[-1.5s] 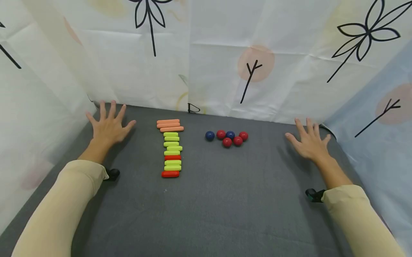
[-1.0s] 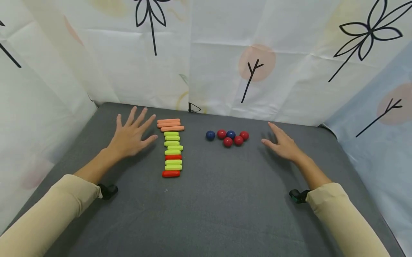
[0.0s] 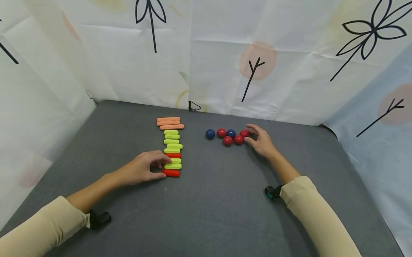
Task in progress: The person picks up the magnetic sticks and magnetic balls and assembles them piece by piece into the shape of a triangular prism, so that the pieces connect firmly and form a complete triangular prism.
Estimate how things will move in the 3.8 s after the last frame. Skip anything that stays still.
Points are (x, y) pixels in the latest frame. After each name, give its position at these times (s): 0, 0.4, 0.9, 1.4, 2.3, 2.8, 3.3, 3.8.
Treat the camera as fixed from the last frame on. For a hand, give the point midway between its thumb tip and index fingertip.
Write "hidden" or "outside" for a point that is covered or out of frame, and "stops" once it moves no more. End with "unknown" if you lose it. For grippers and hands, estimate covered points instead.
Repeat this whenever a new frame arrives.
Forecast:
red magnetic stick: (171, 173) (172, 174) (176, 174) (199, 165) (222, 165) stops
red magnetic ball: (245, 134) (245, 134) (254, 147) (244, 164) (235, 166) stops
blue magnetic ball: (210, 134) (210, 134) (210, 134) (210, 134) (210, 134) (210, 134) (207, 146) (209, 161)
left hand: (166, 171) (169, 175) (173, 175) (195, 165) (216, 152) (212, 130) (209, 144) (210, 157)
right hand: (245, 132) (246, 133) (254, 146) (243, 164) (232, 167) stops

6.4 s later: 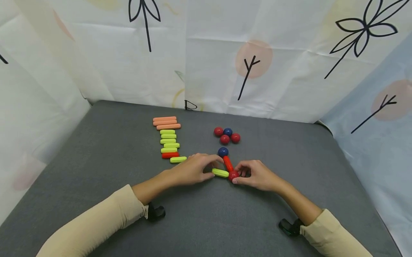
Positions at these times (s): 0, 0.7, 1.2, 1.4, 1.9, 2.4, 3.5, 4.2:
lime green magnetic stick: (178, 159) (179, 160) (204, 162) (212, 160) (215, 158) stops
red magnetic ball: (224, 139) (224, 139) (224, 139) (224, 139) (224, 139) (224, 139) (223, 137) (207, 170)
left hand: (217, 170) (179, 162) (203, 160) (210, 158) (214, 157) (221, 140) (224, 133) (207, 167)

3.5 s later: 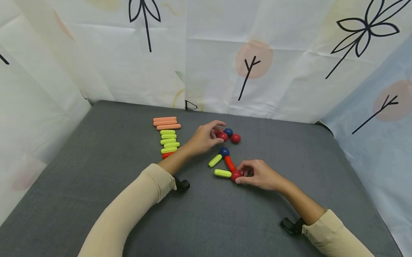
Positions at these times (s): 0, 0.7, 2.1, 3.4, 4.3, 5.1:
red magnetic ball: (223, 137) (207, 171) (209, 173) stops
red magnetic stick: (167, 156) (167, 156) (167, 156) (171, 156) (223, 146) (225, 146)
left hand: (224, 134) (207, 167) (210, 169) (171, 156) (222, 149) (217, 145)
right hand: (236, 179) (235, 179) (222, 152) (235, 173) stops

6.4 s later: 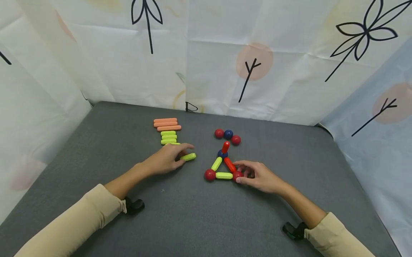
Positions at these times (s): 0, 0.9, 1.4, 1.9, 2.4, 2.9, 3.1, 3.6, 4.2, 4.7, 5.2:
lime green magnetic stick: (189, 157) (212, 169) stops
blue magnetic ball: (229, 134) (229, 134) (229, 134) (229, 134) (229, 134) (229, 134) (229, 134) (229, 132) (227, 127) (213, 162) (213, 162)
left hand: (189, 156) (211, 173) stops
right hand: (234, 173) (234, 173) (238, 146) (236, 140) (230, 139) (234, 129) (232, 131) (229, 131) (226, 128) (212, 164) (226, 168)

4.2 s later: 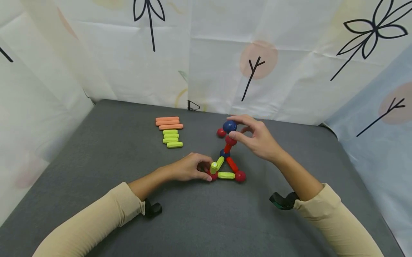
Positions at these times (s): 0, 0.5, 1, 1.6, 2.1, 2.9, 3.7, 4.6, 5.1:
blue magnetic ball: (230, 127) (216, 162) stops
long peach magnetic stick: (171, 126) (171, 126) (171, 126) (171, 126) (171, 126) (169, 127) (203, 144) (224, 153) (226, 156)
left hand: (212, 176) (212, 175) (213, 175) (208, 169) (170, 125) (164, 125) (201, 143) (220, 156) (214, 153)
right hand: (229, 128) (214, 164) (229, 168) (238, 175) stops

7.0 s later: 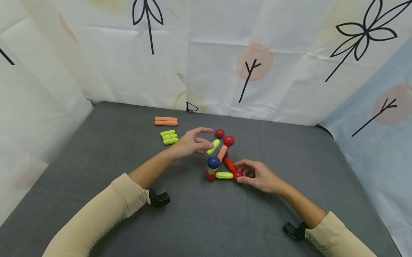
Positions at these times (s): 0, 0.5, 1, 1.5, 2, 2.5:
red magnetic ball: (238, 176) (238, 176) (237, 176) (232, 176) (224, 175) (224, 175)
blue magnetic ball: (225, 155) (227, 154) (230, 154) (232, 153) stops
lime green magnetic stick: (224, 175) (224, 175) (224, 175) (220, 169) (216, 164) (216, 164)
red magnetic ball: (210, 176) (210, 176) (212, 176) (210, 164) (211, 155) (210, 155)
lime green magnetic stick: (211, 171) (211, 171) (211, 171) (210, 158) (211, 148) (211, 148)
red magnetic ball: (229, 141) (229, 141) (229, 141) (238, 140) (241, 142) (241, 142)
blue magnetic ball: (213, 162) (213, 162) (213, 162) (212, 148) (212, 139) (212, 139)
lime green magnetic stick: (213, 146) (223, 151) (223, 151) (225, 144) (227, 140) (227, 140)
left hand: (212, 139) (223, 144) (212, 163) (211, 156) (210, 149) (210, 149)
right hand: (235, 174) (235, 174) (235, 174) (234, 179) (230, 179) (236, 155)

